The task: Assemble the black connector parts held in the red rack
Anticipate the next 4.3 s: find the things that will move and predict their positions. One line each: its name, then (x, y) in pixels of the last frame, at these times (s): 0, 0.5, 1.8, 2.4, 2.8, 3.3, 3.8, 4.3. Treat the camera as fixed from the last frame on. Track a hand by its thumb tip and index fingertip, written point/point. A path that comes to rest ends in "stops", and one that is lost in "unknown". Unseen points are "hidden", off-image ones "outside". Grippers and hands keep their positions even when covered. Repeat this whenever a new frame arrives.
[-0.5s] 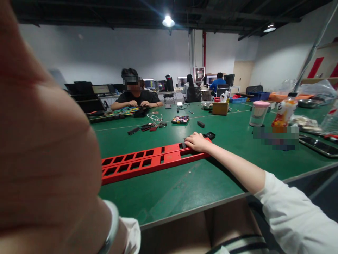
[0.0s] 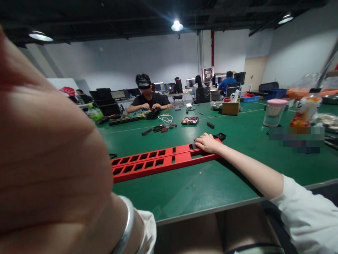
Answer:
black connector part: (194, 145) (200, 137) (195, 142) stops
right hand: (196, 144)/(196, 145) (200, 140)/(198, 138) (198, 146)/(196, 145) (198, 145)/(195, 138) (199, 148)/(194, 139) (198, 147)/(194, 140) (198, 147)/(194, 142) (197, 146)/(193, 144)

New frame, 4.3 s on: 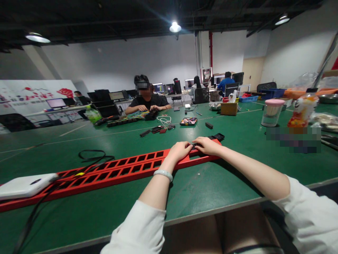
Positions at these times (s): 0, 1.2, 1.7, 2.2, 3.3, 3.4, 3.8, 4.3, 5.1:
left hand: (192, 146)/(192, 147) (201, 150)/(204, 150) stops
right hand: (196, 148)/(191, 145) (196, 142)/(197, 145) stops

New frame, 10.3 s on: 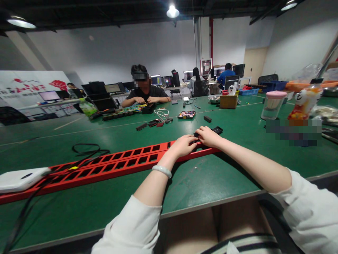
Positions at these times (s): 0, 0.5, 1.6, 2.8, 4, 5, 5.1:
right hand: (198, 136)/(197, 136) (198, 136)/(197, 136) (197, 134)/(194, 129) (198, 141)/(197, 136) (197, 143)/(201, 135) (198, 143)/(199, 137) (198, 143)/(199, 137)

